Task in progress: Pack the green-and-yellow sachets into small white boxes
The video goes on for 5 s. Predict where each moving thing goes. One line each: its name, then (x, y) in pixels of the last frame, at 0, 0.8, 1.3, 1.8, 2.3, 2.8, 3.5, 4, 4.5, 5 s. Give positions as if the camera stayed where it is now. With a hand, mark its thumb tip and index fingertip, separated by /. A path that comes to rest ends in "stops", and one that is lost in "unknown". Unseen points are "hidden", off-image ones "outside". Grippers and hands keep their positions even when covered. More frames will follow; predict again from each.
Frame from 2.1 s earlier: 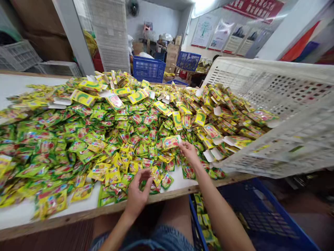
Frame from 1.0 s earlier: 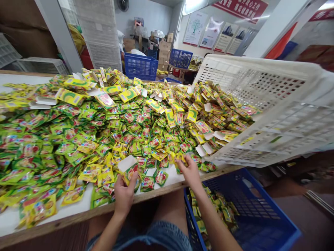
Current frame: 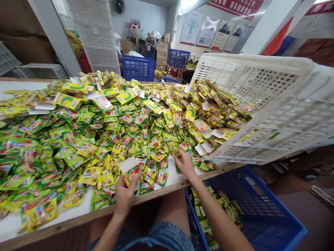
small yellow carton with white flap: (131, 172) (143, 175) (143, 178) (142, 177) (142, 178) (148, 177) stops
bunch of green-and-yellow sachets: (176, 153) (165, 158) (144, 169) (144, 164) hidden hidden hidden hidden hidden hidden
left hand: (137, 175)/(135, 171) (146, 177)/(146, 170) (149, 179)/(148, 178) (149, 179)/(147, 177) (149, 180)/(147, 175) (145, 178)/(138, 165) (143, 176)/(146, 171) (144, 172)/(145, 169) (145, 170)/(146, 168) (142, 174)/(143, 167)
right hand: (174, 156)/(173, 151) (160, 157)/(160, 153) (149, 170)/(144, 171) (147, 168)/(142, 164) (141, 176)/(143, 179) (153, 172)/(156, 165) (150, 173)/(147, 171) (149, 168)/(148, 168) (149, 167)/(148, 169) (153, 171)/(149, 171)

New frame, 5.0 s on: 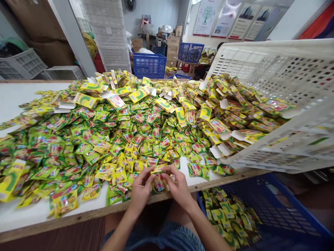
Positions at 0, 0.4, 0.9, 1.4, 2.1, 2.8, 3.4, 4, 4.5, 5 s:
small yellow carton with white flap: hidden hidden (187, 165) (139, 178) (145, 177) (162, 177) (163, 177) (162, 180) (160, 177) (158, 183)
bunch of green-and-yellow sachets: hidden hidden hidden (166, 172) (194, 167) (189, 163) (166, 164) (162, 172) hidden hidden
left hand: (154, 175)/(155, 167) (157, 175)/(156, 170) (161, 182)/(154, 164) (151, 175)/(145, 162) (156, 177)/(155, 166) (174, 176)/(171, 172) (175, 179)/(172, 172) (172, 181)/(169, 174) (158, 177)/(157, 171) (156, 179)/(158, 177)
right hand: (166, 173)/(162, 172) (219, 178)/(216, 173) (189, 178)/(186, 161) (166, 172)/(170, 162) (197, 167)/(195, 166) (188, 164)/(185, 161) (168, 165)/(166, 163) (167, 172)/(163, 172) (167, 176)/(164, 172) (160, 178)/(157, 176)

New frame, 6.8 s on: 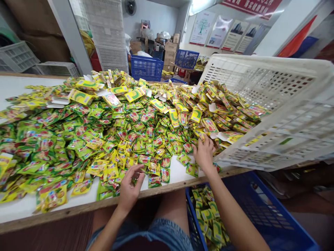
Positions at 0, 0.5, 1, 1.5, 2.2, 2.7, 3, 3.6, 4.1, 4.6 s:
small yellow carton with white flap: (202, 137) (131, 171) (130, 172) (133, 172) (139, 172) (145, 171) (147, 171) (152, 176) (153, 174) (153, 172)
bunch of green-and-yellow sachets: hidden hidden (163, 150) (184, 151) (171, 154) (172, 157) (164, 163) (161, 161) (159, 163) hidden
left hand: (143, 174)/(144, 167) (133, 173)/(133, 169) (133, 173)/(131, 167) (137, 173)/(136, 169) (143, 173)/(145, 170) (147, 167)/(150, 163) (151, 169)/(151, 164) (161, 177)/(160, 173) (162, 179)/(160, 175) (157, 171)/(153, 161)
right hand: (194, 144)/(197, 138) (143, 193)/(138, 184) (160, 152)/(160, 148) (183, 148)/(182, 147) (168, 156)/(170, 155) (173, 155)/(170, 152) (162, 162)/(161, 157) (162, 165)/(157, 162) (159, 167)/(155, 159) (156, 172)/(155, 163)

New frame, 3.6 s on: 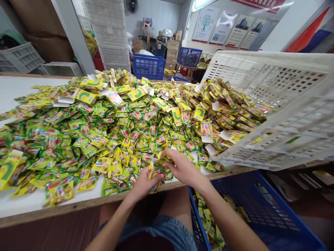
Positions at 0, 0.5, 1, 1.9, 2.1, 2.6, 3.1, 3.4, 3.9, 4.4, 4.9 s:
small yellow carton with white flap: (155, 174) (156, 172) (156, 170) (153, 173) (153, 175) (162, 174) hidden hidden hidden hidden hidden
small yellow carton with white flap: (207, 130) (207, 130) (207, 130) (207, 130) (207, 130) (207, 130) (208, 128) (199, 129) (147, 167) (153, 172) (148, 170)
left hand: (164, 175)/(163, 171) (165, 177)/(163, 173) (160, 169)/(156, 159) (151, 171)/(152, 166) (152, 169)/(153, 167) (150, 173)/(149, 162) (148, 172)/(150, 169) (145, 169)/(147, 166) (150, 171)/(148, 161) (154, 178)/(154, 168) (150, 171)/(149, 165)
right hand: (165, 163)/(160, 160) (162, 165)/(158, 157) (159, 170)/(158, 161) (157, 168)/(154, 165) (156, 168)/(153, 166) (173, 170)/(167, 168) (202, 135)/(203, 132) (203, 134)/(198, 135) (173, 155)/(174, 151) (160, 166)/(156, 163) (190, 155)/(188, 158)

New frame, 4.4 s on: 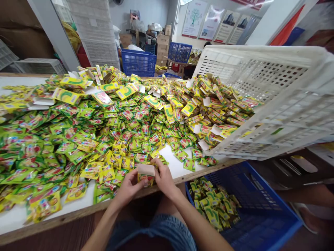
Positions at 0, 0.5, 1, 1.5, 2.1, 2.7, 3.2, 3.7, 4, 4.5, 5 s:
small yellow carton with white flap: (146, 175) (141, 173) (146, 178) (155, 177) (157, 177) (158, 177) (155, 178) (153, 178) (154, 178) (154, 176) (153, 175)
bunch of green-and-yellow sachets: hidden (188, 157) (177, 159) (167, 167) (171, 160) (161, 164) (158, 164) (156, 165) (157, 162) hidden hidden
left hand: (148, 180)/(149, 169) (144, 174)/(143, 167) (151, 177)/(151, 168) (156, 175)/(158, 172) (161, 174)/(159, 167) (164, 176)/(164, 164) (161, 176)/(160, 162) (160, 176)/(159, 166) (161, 176)/(160, 166) (161, 177)/(160, 167) (153, 172)/(147, 158)
right hand: (154, 167)/(149, 164) (184, 153)/(183, 155) (175, 158)/(174, 156) (168, 164)/(164, 164) (171, 161)/(170, 156) (168, 166)/(165, 168) (159, 164)/(156, 159) (154, 164)/(157, 161) (155, 168)/(157, 163) (154, 176)/(158, 178) (160, 169)/(159, 162)

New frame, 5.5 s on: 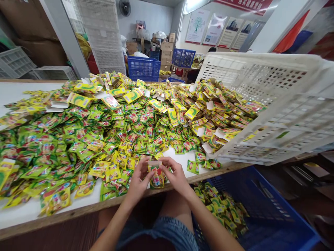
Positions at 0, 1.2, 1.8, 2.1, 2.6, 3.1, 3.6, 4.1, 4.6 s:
small yellow carton with white flap: hidden hidden (172, 146) (139, 172) (139, 171) (140, 171) (143, 176) stops
bunch of green-and-yellow sachets: hidden hidden hidden hidden (169, 142) (176, 148) (157, 162) (163, 144) (164, 139)
left hand: (154, 171)/(151, 158) (154, 173)/(155, 168) (154, 175)/(146, 158) (148, 173)/(147, 166) (150, 173)/(148, 168) (149, 173)/(149, 167) (149, 175)/(149, 165) (146, 172)/(148, 166) (148, 172)/(149, 168)
right hand: (161, 166)/(158, 161) (205, 163)/(202, 161) (172, 158)/(168, 151) (160, 171)/(153, 169) (164, 146)/(169, 140) (177, 145)/(177, 144) (156, 166)/(154, 161) (162, 144)/(161, 144) (164, 137)/(164, 135)

